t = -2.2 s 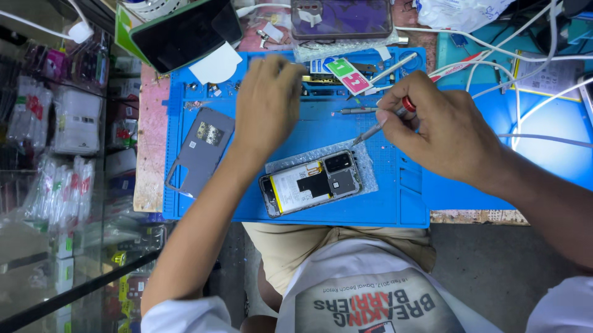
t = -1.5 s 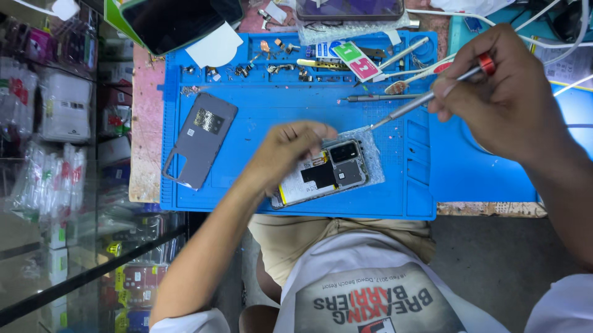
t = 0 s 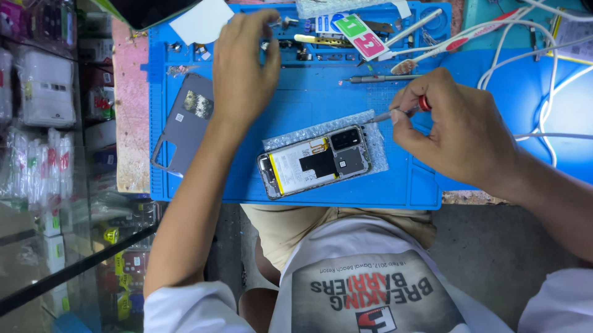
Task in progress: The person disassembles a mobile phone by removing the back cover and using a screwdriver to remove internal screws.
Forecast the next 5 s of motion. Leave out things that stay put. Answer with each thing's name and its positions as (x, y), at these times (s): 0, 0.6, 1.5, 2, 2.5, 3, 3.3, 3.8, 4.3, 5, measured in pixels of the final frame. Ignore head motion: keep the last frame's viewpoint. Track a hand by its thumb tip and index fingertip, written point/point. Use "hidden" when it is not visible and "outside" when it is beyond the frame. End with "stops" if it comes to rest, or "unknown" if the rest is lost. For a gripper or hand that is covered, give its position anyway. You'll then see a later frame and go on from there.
silver screwdriver with red cap: (397, 112) (389, 123) (371, 126) (368, 123) (369, 122) (370, 120) (367, 119) (362, 119) stops
left hand: (278, 52)/(280, 33) (347, 183)/(341, 136) outside outside outside outside (240, 64)/(252, 44) (54, 178)/(10, 166) outside (174, 54)/(163, 10)
right hand: (390, 121)/(413, 99) (387, 134)/(404, 111) (370, 132)/(377, 114) (366, 126)/(373, 109) (361, 123)/(369, 109) (366, 115)/(373, 98) (367, 115)/(376, 98) (360, 117)/(367, 97) (361, 116)/(369, 99) (360, 114)/(367, 94)

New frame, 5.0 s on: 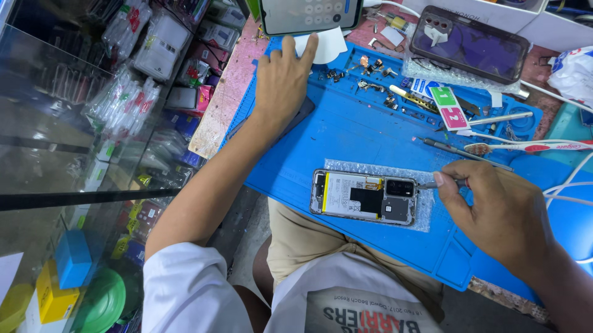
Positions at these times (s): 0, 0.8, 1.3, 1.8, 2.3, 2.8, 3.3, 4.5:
left hand: (298, 66)/(310, 33) (311, 49)/(336, 9) (304, 60)/(320, 18) (295, 44)/outside (312, 34)/outside (299, 74)/(318, 37) (288, 71)/(305, 31) (322, 136)/(342, 104)

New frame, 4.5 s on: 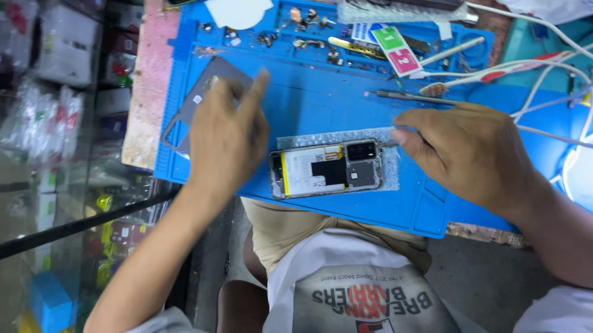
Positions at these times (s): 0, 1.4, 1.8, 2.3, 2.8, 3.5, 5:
silver screwdriver with red cap: (398, 139) (420, 134) (416, 140) (419, 146) (398, 103) (390, 81) (381, 135)
gray phone back cover: (202, 97) (202, 97) (202, 97) (202, 97) (213, 112) (237, 140) (229, 147)
opened phone with exposed battery: (325, 168) (341, 169) (336, 168) (329, 178) (342, 172) (342, 172) (333, 167)
left hand: (257, 118)/(266, 76) (376, 204)/(363, 131) (375, 204)/(362, 133) (372, 177)/(364, 155) (209, 102)/(200, 106) (190, 108)/(194, 93) (359, 194)/(353, 157)
right hand: (400, 139)/(400, 125) (414, 143)/(416, 107) (410, 148)/(419, 119) (412, 155)/(439, 124) (395, 112)/(409, 90) (386, 88)/(396, 46) (380, 135)/(379, 103)

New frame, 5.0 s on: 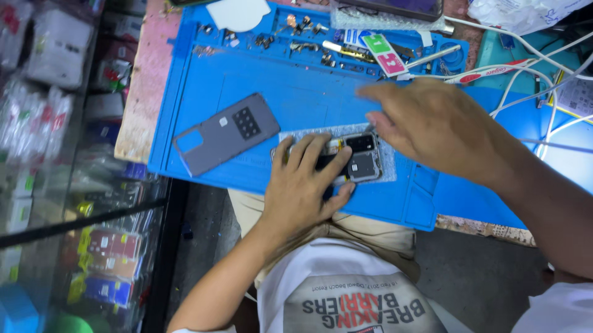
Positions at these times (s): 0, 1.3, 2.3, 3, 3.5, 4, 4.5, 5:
silver screwdriver with red cap: (372, 128) (364, 120) (384, 106) (388, 119) (391, 129) (384, 130) (381, 125) (371, 138)
white paper piece: (238, 13) (238, 13) (238, 13) (238, 13) (238, 13) (238, 13) (238, 13) outside
opened phone with exposed battery: (326, 161) (321, 164) (330, 159) (338, 174) stops
left hand: (351, 187)/(345, 151) (341, 185)/(339, 150) (356, 188)/(350, 150) (362, 201)/(346, 153) (365, 200)/(348, 151) (365, 200)/(347, 150) (271, 82)/(265, 47) (243, 34)/(241, 27)
right hand: (372, 127)/(371, 98) (364, 93)/(376, 92) (370, 112)/(374, 94) (372, 151)/(374, 125) (378, 136)/(395, 118) (375, 143)/(384, 121) (365, 138)/(374, 108) (364, 143)/(359, 108)

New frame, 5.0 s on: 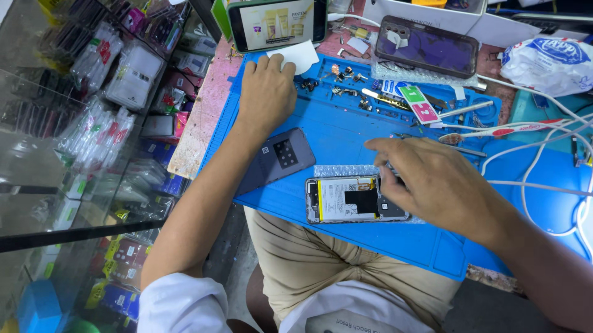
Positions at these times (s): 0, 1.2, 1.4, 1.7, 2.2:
silver screwdriver with red cap: (387, 170) (386, 174) (413, 186) (413, 189) hidden
white paper piece: (298, 56) (319, 83) stops
left hand: (287, 83)/(286, 78) (347, 226)/(339, 184) stops
right hand: (381, 174)/(379, 145) (389, 185)/(389, 167) (408, 197)/(411, 182) (415, 203)/(417, 187) (406, 195)/(405, 176)

